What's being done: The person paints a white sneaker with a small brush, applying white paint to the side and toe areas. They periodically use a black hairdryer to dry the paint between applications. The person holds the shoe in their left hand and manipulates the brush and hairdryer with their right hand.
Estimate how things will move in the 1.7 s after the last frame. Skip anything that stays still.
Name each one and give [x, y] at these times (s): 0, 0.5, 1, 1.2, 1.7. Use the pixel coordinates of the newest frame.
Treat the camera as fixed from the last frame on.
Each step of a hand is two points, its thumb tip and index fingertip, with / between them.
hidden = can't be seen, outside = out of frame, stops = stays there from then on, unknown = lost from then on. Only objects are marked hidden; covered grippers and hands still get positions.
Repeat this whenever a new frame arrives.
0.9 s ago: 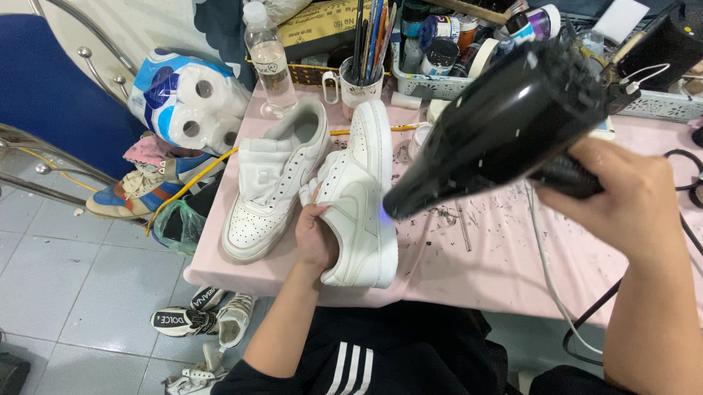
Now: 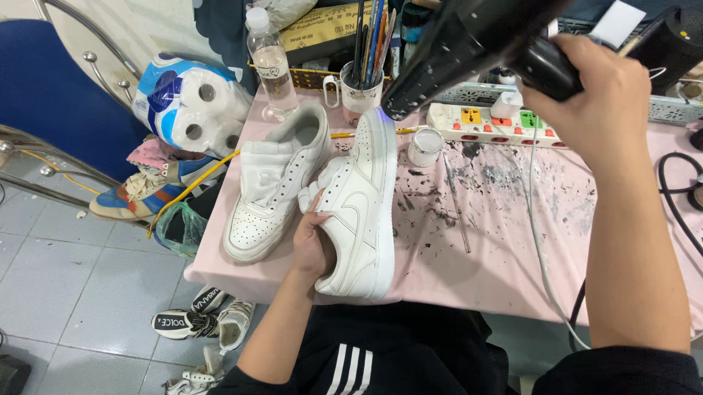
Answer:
white sneaker: [358, 206] [357, 204] [357, 199] [358, 195] [372, 202]
black hairdryer: [475, 35] [464, 43] [516, 136] [536, 150] [552, 175]
left hand: [322, 216]/[334, 184] [320, 212]/[334, 181] [324, 203]/[328, 173] [337, 193]/[335, 165] [399, 191]/[381, 187]
right hand: [533, 85]/[557, 52] [509, 107]/[530, 74] [518, 205]/[544, 179] [526, 209]/[541, 205] [538, 217]/[560, 216]

